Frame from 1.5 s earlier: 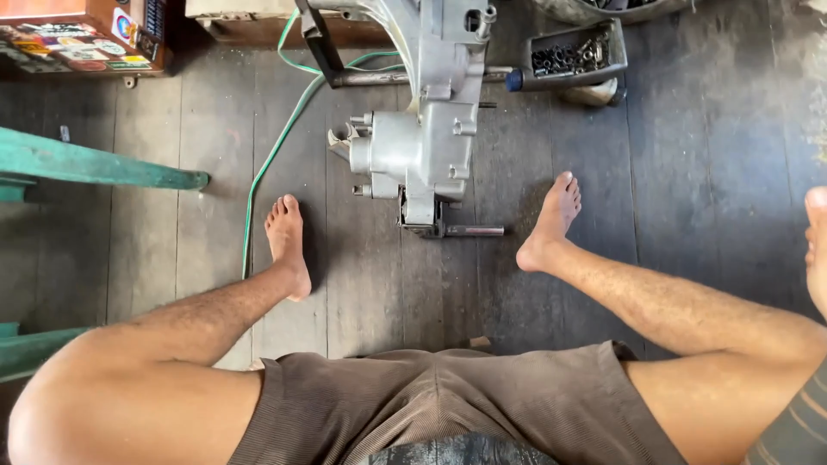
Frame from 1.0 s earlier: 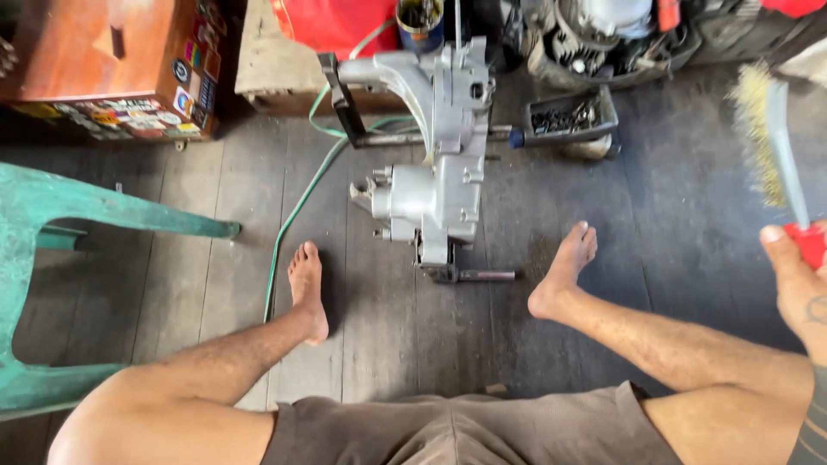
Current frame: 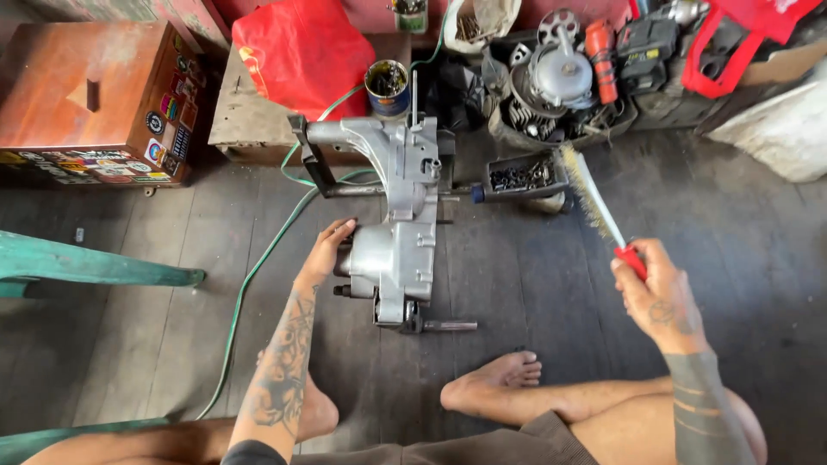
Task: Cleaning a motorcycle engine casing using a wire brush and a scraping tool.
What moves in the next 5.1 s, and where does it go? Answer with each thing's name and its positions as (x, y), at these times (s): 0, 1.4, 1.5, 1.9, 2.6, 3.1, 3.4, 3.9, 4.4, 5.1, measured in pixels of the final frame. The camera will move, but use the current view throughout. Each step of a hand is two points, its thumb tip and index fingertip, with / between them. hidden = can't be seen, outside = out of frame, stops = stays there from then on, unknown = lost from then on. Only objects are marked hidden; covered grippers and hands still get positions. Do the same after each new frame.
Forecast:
wire brush with red handle: (601, 213) (418, 227) (391, 188) (419, 239) (409, 244) (411, 231) (360, 145) (385, 187) (396, 226) (404, 179)
left hand: (349, 227)/(354, 220) (373, 299)/(350, 252) (381, 310)/(351, 254) (384, 322)/(361, 259) (371, 326)/(367, 274) (375, 318)/(372, 262) (374, 319)/(369, 264) (374, 323)/(371, 269) stops
right hand: (618, 269)/(627, 255) (448, 291)/(446, 244) (416, 243)/(412, 202) (440, 314)/(438, 264) (425, 312)/(426, 265) (429, 315)/(432, 268) (390, 211)/(382, 169) (403, 254)/(404, 209) (411, 295)/(407, 250) (414, 258)/(413, 227)

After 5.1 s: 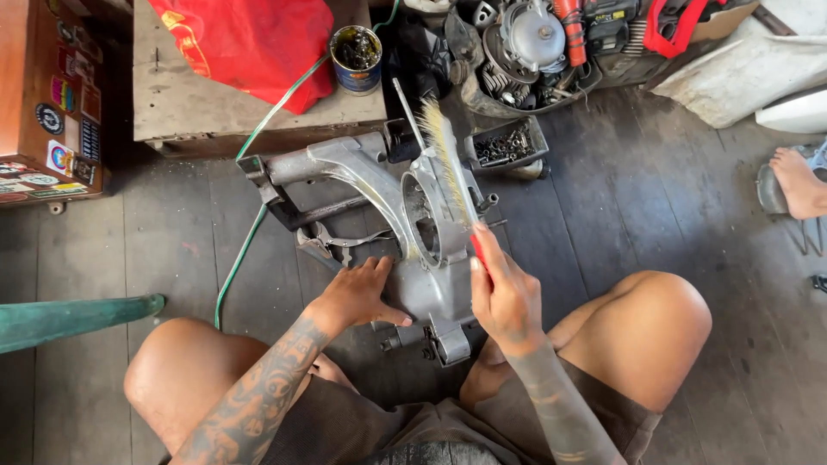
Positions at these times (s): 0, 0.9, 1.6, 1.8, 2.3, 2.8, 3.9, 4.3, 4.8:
wire brush with red handle: (456, 181) (459, 240) (448, 183) (466, 243) (464, 198) (453, 175) (444, 195) (454, 207) (459, 226)
right hand: (479, 268)/(475, 235) (492, 303)/(489, 277) (480, 262)/(476, 230) (496, 309)/(495, 281) (486, 282)/(490, 247) (477, 257)/(479, 222) (478, 271)/(476, 241) (477, 278)/(477, 249) (483, 291)/(487, 264)

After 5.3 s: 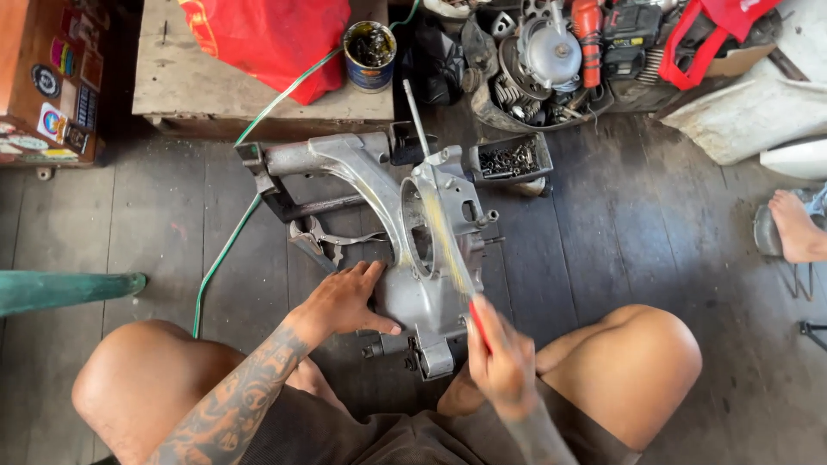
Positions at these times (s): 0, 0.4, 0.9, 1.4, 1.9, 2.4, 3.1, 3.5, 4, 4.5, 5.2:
wire brush with red handle: (452, 256) (480, 301) (485, 277) (489, 277) (484, 281) (465, 281) (468, 199) (447, 243) (448, 251) (466, 263) (465, 320)
right hand: (472, 323)/(479, 295) (491, 356)/(499, 332) (497, 337)/(504, 311) (504, 334)/(511, 310) (503, 342)/(510, 316) (479, 348)/(488, 319) (475, 298)/(491, 260) (462, 321)/(473, 291) (466, 323)/(476, 296) (472, 337)/(486, 311) (470, 388)/(485, 361)

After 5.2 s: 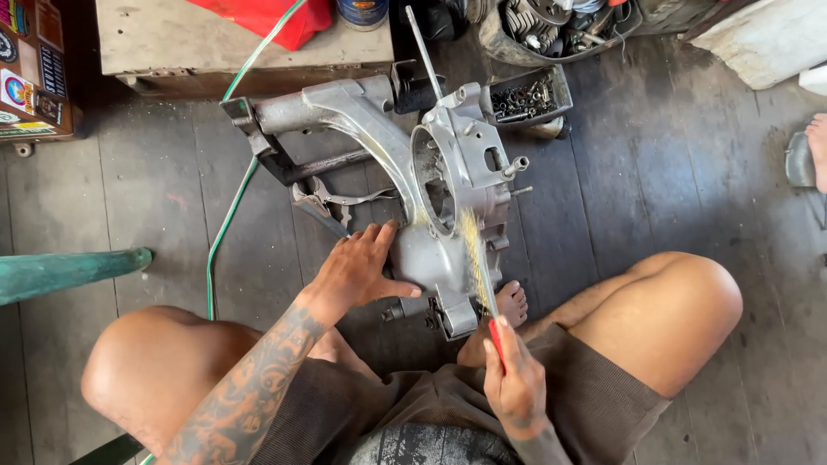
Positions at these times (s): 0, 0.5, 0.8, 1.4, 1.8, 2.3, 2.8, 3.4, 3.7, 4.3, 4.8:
wire brush with red handle: (481, 278) (456, 288) (468, 290) (480, 291) (471, 276) (461, 290) (471, 289) (469, 283) (464, 280) (604, 276) (594, 270)
left hand: (418, 297)/(389, 220) (413, 292)/(389, 215) (414, 293)/(389, 215) (417, 295)/(388, 219) (417, 296)/(390, 216) (416, 293)/(392, 214) (415, 295)/(390, 215) (413, 294)/(389, 217) (414, 294)/(392, 220) (414, 290)/(391, 215) (452, 232)/(450, 218)
right hand: (488, 346)/(503, 319) (474, 358)/(481, 328) (479, 360)/(492, 332) (485, 369)/(501, 337) (482, 352)/(496, 324) (483, 363)/(488, 335) (485, 353)/(493, 326) (488, 350)/(493, 325) (484, 346)/(488, 320) (568, 355)/(585, 318) (585, 349)/(581, 327)

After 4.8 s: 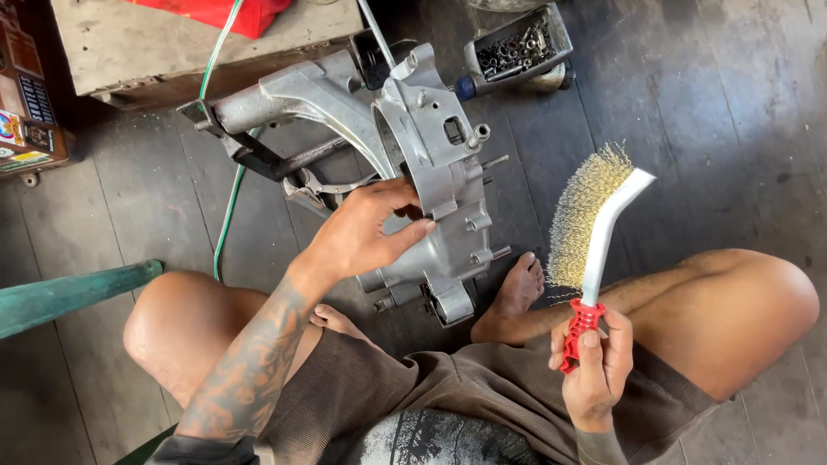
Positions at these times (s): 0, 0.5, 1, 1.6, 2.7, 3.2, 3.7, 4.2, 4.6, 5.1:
wire brush with red handle: (596, 245) (626, 225) (456, 180) (475, 187) (512, 237) (462, 267) (491, 228) (501, 222) (472, 267) (477, 242)
left hand: (425, 228)/(422, 212) (421, 230)/(421, 227) (404, 279)/(392, 246) (397, 305)/(368, 320) (368, 354)/(336, 321) (360, 360)/(326, 330) (342, 366)/(301, 335) (342, 335)/(311, 313) (353, 322)/(330, 286) (340, 332)/(319, 281)
right hand: (590, 334)/(585, 310) (598, 331)/(597, 296) (525, 194)/(522, 180) (524, 185)/(562, 187) (560, 206)/(565, 191) (502, 251)/(524, 221) (530, 224)/(545, 186) (540, 210)/(557, 183) (518, 243)/(539, 215) (522, 232)/(542, 205)

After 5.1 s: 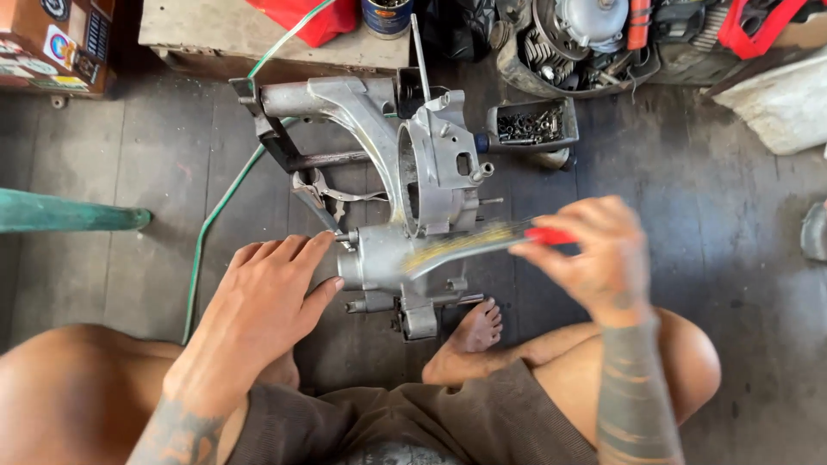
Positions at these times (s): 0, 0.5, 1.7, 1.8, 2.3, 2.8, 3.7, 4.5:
wire brush with red handle: (476, 245) (478, 245) (434, 263) (447, 258) (505, 241) (462, 245) (479, 250) (503, 228)
left hand: (336, 284)/(331, 236) (258, 276)/(252, 204) (241, 229)/(236, 184) (243, 241)/(234, 199) (263, 278)/(262, 227) (273, 281)/(273, 248) (286, 274)/(277, 249) (307, 308)/(302, 273)
right hand: (517, 246)/(540, 228) (510, 247)/(533, 227) (479, 258)/(504, 239) (493, 255)/(517, 237) (530, 252)/(547, 233) (507, 248)/(522, 234) (520, 247)/(540, 233) (535, 232)/(552, 217)

